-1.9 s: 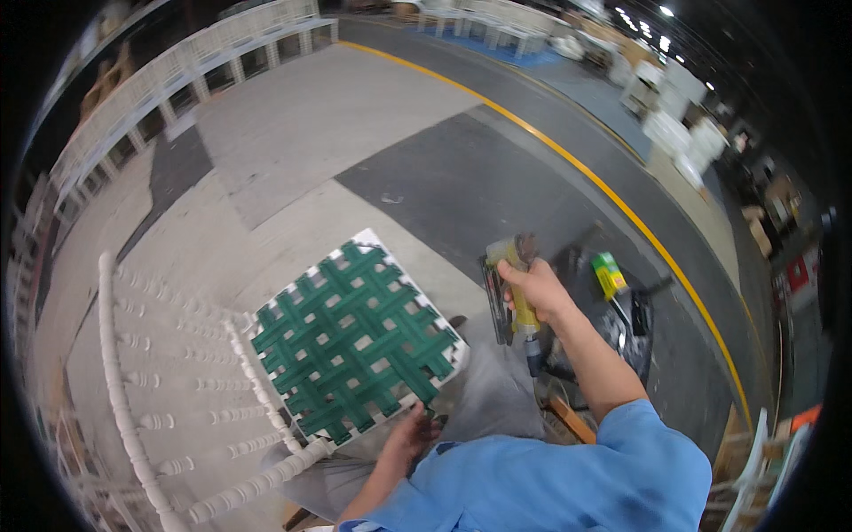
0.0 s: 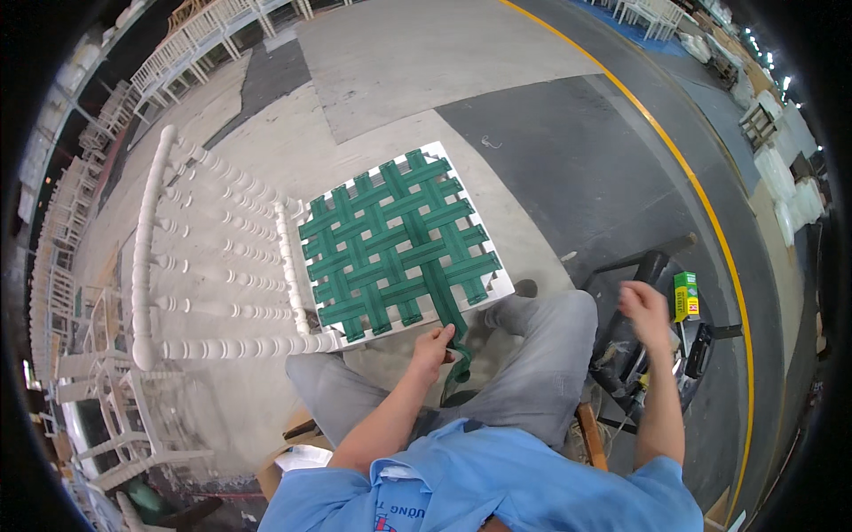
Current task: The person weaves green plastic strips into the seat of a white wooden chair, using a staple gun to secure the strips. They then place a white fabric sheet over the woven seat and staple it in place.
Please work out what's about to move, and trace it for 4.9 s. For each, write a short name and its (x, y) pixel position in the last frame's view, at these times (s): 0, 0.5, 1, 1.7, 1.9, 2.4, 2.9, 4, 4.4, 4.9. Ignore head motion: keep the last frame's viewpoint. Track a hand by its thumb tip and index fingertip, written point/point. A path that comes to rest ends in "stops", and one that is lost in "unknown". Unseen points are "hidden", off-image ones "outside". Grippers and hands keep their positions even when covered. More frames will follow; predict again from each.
yellow pneumatic staple gun: (652, 354) (652, 354) (652, 354) (652, 354) (652, 354) (657, 354) (598, 299) (462, 325) (493, 313) (481, 317)
long green webbing strip: (454, 332) (463, 349) (462, 339) (459, 357) (439, 336) (434, 324) (461, 319) (473, 311) (468, 332) (427, 323)
left hand: (451, 319)/(456, 330) (466, 357)/(463, 365) (452, 318)/(470, 320) (425, 308)/(443, 307) (427, 297)/(444, 299) (432, 281)/(450, 284) (433, 283)/(450, 282) (438, 291)/(455, 288) (464, 328)/(464, 333) (433, 293)/(443, 300)
right hand: (621, 295)/(617, 293) (450, 337)/(459, 336) (456, 336)/(460, 331) (461, 335)/(462, 332) (470, 347)/(470, 345) (653, 355)/(656, 358) (585, 295)/(595, 285) (448, 323)/(459, 327) (480, 300)/(487, 305) (465, 308)/(473, 313)

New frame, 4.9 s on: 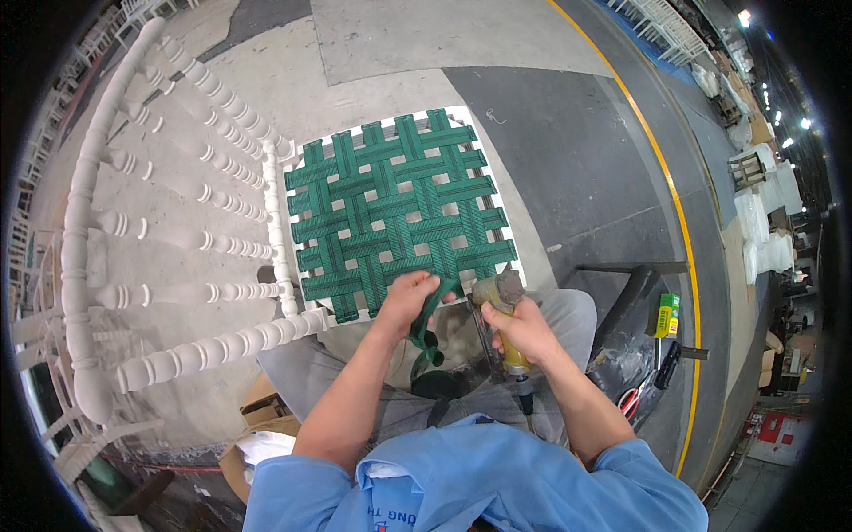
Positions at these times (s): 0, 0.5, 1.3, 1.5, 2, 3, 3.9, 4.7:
yellow pneumatic staple gun: (503, 319) (490, 315) (637, 338) (658, 356) (639, 368) stops
red and white scissors: (632, 396) (632, 396) (632, 396) (632, 396) (622, 391) (499, 297) (640, 380) (639, 400)
long green webbing strip: (427, 313) (426, 309) (434, 311) (420, 320) (412, 312) (422, 318) (460, 314) (519, 335)
left hand: (439, 280)/(448, 289) (440, 264)/(451, 277) (441, 299)/(443, 298) (429, 308)/(426, 292) (428, 313)/(419, 301) (436, 272)/(443, 281) (458, 278)/(468, 272) (494, 343)/(494, 315)
right hand: (482, 305)/(484, 309) (465, 305)/(471, 307) (629, 321)/(625, 318) (659, 336)/(650, 338) (628, 372)/(632, 376) (512, 315)/(508, 286) (634, 377)/(646, 379) (568, 313)/(562, 307)

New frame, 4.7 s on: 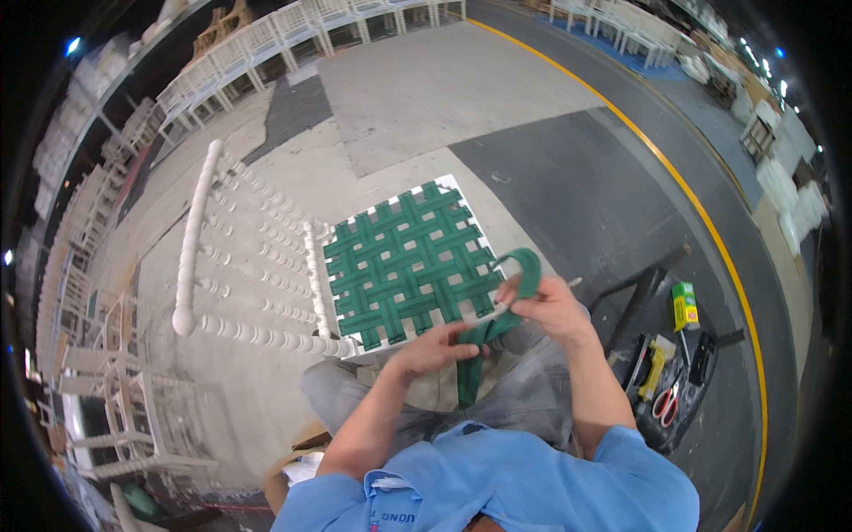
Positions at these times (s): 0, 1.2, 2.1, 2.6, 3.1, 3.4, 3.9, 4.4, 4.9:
white wooden chair with green woven seat: (397, 266) (409, 252) (399, 278) stops
long green webbing strip: (490, 329) (445, 346) (432, 363) (416, 313) (450, 304) (423, 300) (407, 286) (410, 276) (420, 291)
left hand: (476, 340)/(480, 323) (425, 334)/(432, 332) (424, 361)/(427, 348) (390, 280)/(390, 267) (406, 269)/(404, 271) (405, 285)/(399, 288) (394, 275)/(394, 283) (398, 266)/(399, 274) (332, 222)/(335, 230)
right hand: (517, 298)/(510, 294) (513, 265)/(521, 265) (488, 302)/(486, 337) (454, 354)/(450, 356) (496, 336)/(499, 338) (438, 301)/(438, 298) (431, 262)/(399, 279) (416, 262)/(398, 280) (479, 334)/(489, 320)

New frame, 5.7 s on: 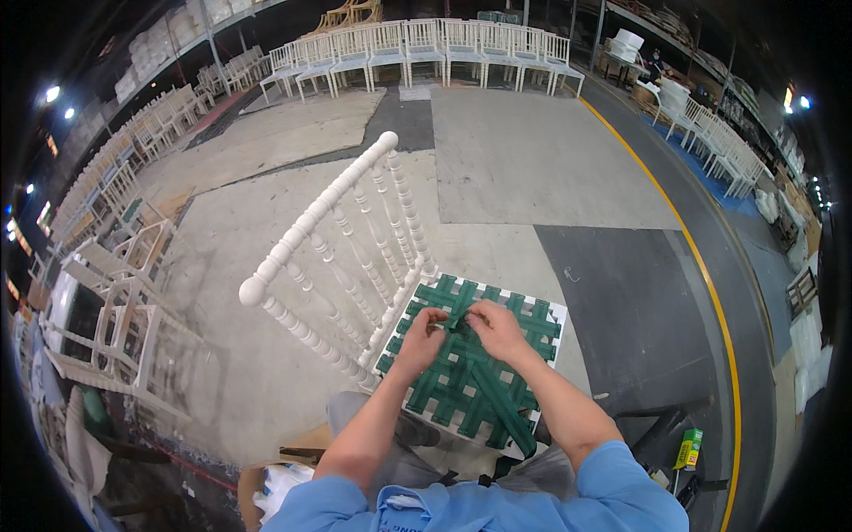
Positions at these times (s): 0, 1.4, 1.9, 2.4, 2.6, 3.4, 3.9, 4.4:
yellow pneumatic staple gun: (662, 480) hidden hidden (652, 483) (645, 493) (500, 281) (464, 285) (459, 287)
long green webbing strip: (479, 368) (476, 371) (482, 380) (467, 390) (466, 393) (499, 380) (503, 387) (504, 385)
left hand: (448, 325)/(449, 316) (437, 303)/(433, 291) (445, 299)/(439, 290) (445, 292)/(437, 282) (448, 293)/(445, 281) (449, 297)/(443, 282) (448, 298)/(443, 286) (444, 295)/(444, 296)
right hand: (469, 319)/(471, 313) (437, 288)/(438, 287) (457, 279)/(460, 275) (655, 474)/(658, 479) (645, 488)/(647, 495) (485, 270)/(490, 272) (443, 273)/(449, 277) (436, 276)/(444, 280)

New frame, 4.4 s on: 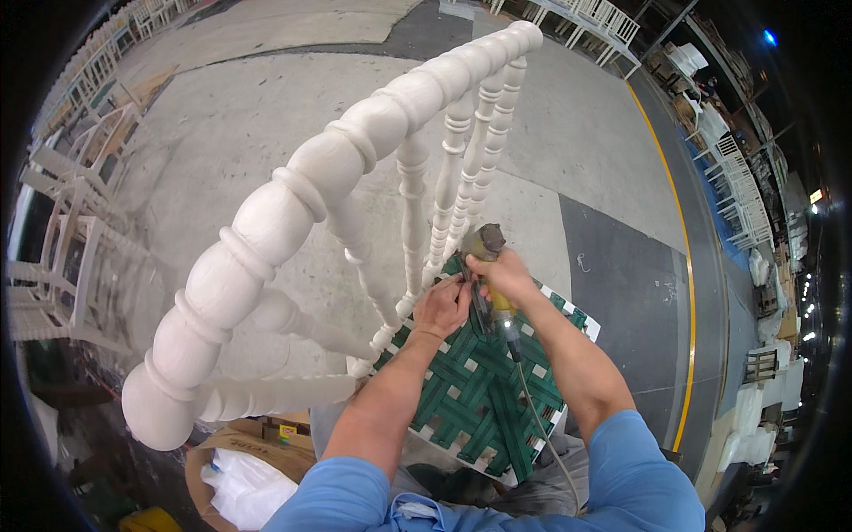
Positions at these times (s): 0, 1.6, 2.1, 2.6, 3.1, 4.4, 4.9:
white wooden chair with green woven seat: (469, 364) (469, 364) (456, 301) (468, 291) (473, 307) (474, 297) (474, 297)
yellow pneumatic staple gun: (489, 275) (649, 507) (594, 528) stops
long green webbing strip: (499, 396) (467, 362) (467, 362) (475, 356) (463, 432) (461, 423) (448, 404)
left hand: (468, 284)/(466, 282) (449, 407)/(446, 427) (457, 403)/(457, 397) (443, 373)/(441, 363) (473, 419)/(481, 436) (430, 346)/(423, 350) (465, 426)/(448, 426)
right hand: (467, 259)/(474, 265) (661, 486)/(654, 487) (617, 491)/(621, 495) (479, 417)/(482, 416) (471, 495)/(467, 497) (463, 443)/(456, 451) (448, 424)/(446, 420)

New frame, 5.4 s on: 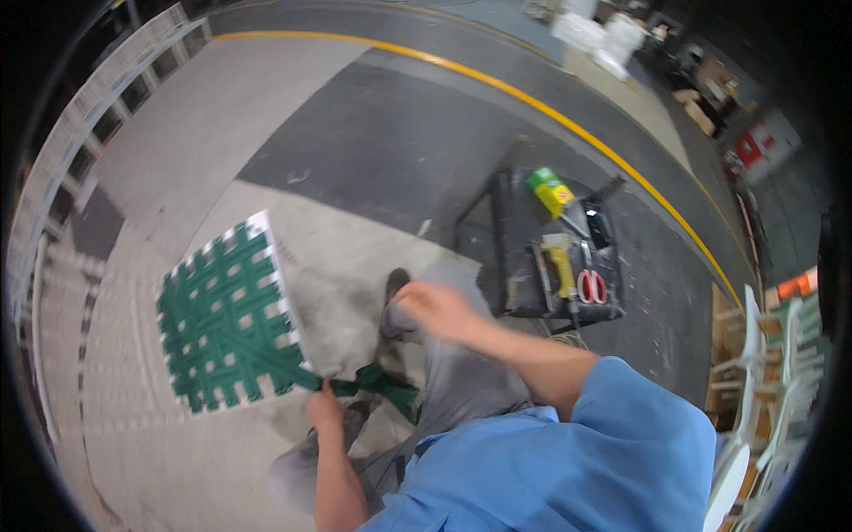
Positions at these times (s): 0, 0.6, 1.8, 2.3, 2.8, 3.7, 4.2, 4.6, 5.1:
yellow pneumatic staple gun: (558, 266) (567, 256) (326, 360) (344, 342) (334, 350) (334, 352) (559, 240) (562, 274) (569, 280)
red and white scissors: (588, 277) (588, 277) (588, 277) (588, 277) (588, 277) (588, 277) (588, 277) (588, 277) (608, 303)
long green webbing strip: (309, 380) (334, 364) (339, 346) (331, 352) (309, 360) (306, 362) (313, 386) (326, 399) (301, 393)
left hand: (333, 372)/(332, 391) (339, 367)/(342, 385) (349, 364)/(354, 372) (329, 362)/(335, 369) (273, 339)/(285, 337) (273, 342)/(284, 336) (295, 365)/(305, 366) (314, 381)/(327, 376) (271, 370)/(288, 359)
right hand: (415, 306)/(413, 298) (559, 256)/(558, 234) (297, 365)/(312, 363) (311, 345)/(323, 344) (305, 359)/(316, 355) (306, 364)/(318, 360) (538, 231)/(539, 233) (561, 257)/(560, 267) (602, 306)/(609, 282)

